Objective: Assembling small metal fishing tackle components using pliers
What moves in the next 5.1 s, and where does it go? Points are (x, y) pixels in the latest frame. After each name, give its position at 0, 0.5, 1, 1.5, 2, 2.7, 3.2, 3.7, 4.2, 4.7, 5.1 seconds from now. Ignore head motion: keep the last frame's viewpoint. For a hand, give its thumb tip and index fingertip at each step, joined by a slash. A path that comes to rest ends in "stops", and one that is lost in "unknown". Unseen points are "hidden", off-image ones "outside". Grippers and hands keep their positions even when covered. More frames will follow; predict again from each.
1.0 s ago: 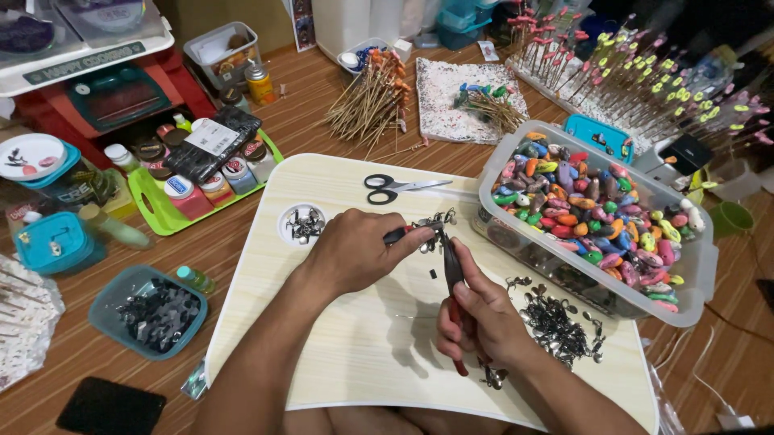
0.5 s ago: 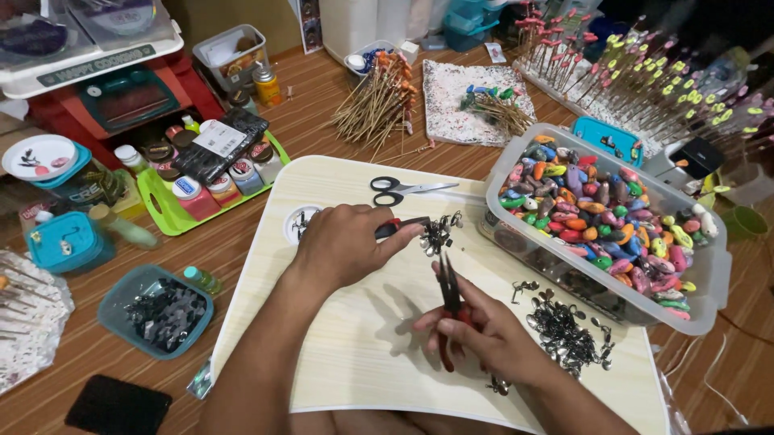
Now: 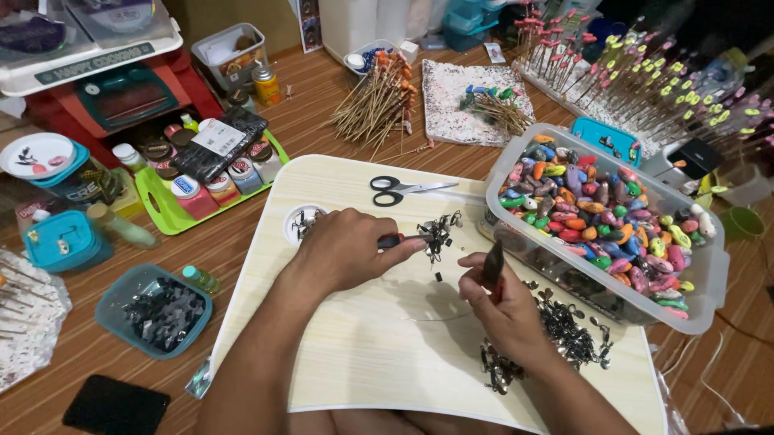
red-handled long-nose pliers: (493, 275) (515, 269) (527, 258) (522, 256) (505, 244) (499, 271) (497, 274) (483, 277) stops
red and black wire cutters: (388, 240) (412, 244) (380, 246) (374, 251) stops
small metal tackle piece: hidden (458, 258) (473, 260) (469, 265) (452, 242) (450, 248) (448, 250) (441, 248) (435, 246) (437, 246) (451, 247)
left hand: (418, 245)/(390, 247) (431, 247)/(409, 252) (395, 250)/(372, 237) (461, 254)/(462, 257) (454, 262)/(459, 230) (450, 260)/(465, 239) (445, 262)/(464, 239) (437, 258)/(459, 240) (432, 255)/(452, 236) (434, 257)/(456, 233) (449, 262)/(464, 238)
right hand: (464, 285)/(459, 264) (477, 261)/(470, 267) (498, 251)/(491, 263) (490, 254)/(484, 263) (491, 260)/(483, 241) (505, 287)/(489, 260) (501, 291)/(484, 263) (473, 292)/(474, 272) (473, 286)/(469, 274) (478, 288)/(469, 267) (474, 290)/(464, 274)

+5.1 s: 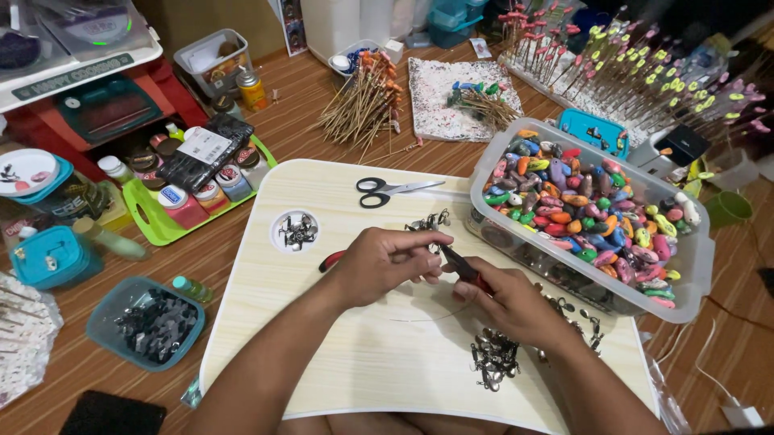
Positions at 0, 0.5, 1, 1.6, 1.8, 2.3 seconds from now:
red-handled long-nose pliers: (468, 273) (460, 271) (460, 271) (464, 263) (466, 259) (494, 244)
red and black wire cutters: (339, 257) (339, 257) (339, 257) (339, 257) (339, 257) (356, 282)
left hand: (432, 263)/(446, 239) (447, 264)/(459, 236) (442, 270)/(457, 241) (294, 233)/(288, 222) (291, 234)/(296, 234) (386, 242)/(391, 231)
right hand: (460, 290)/(449, 274) (448, 291)/(442, 289) (446, 288)/(447, 280) (457, 279)/(450, 259) (468, 281)/(454, 249) (479, 256)/(473, 253)

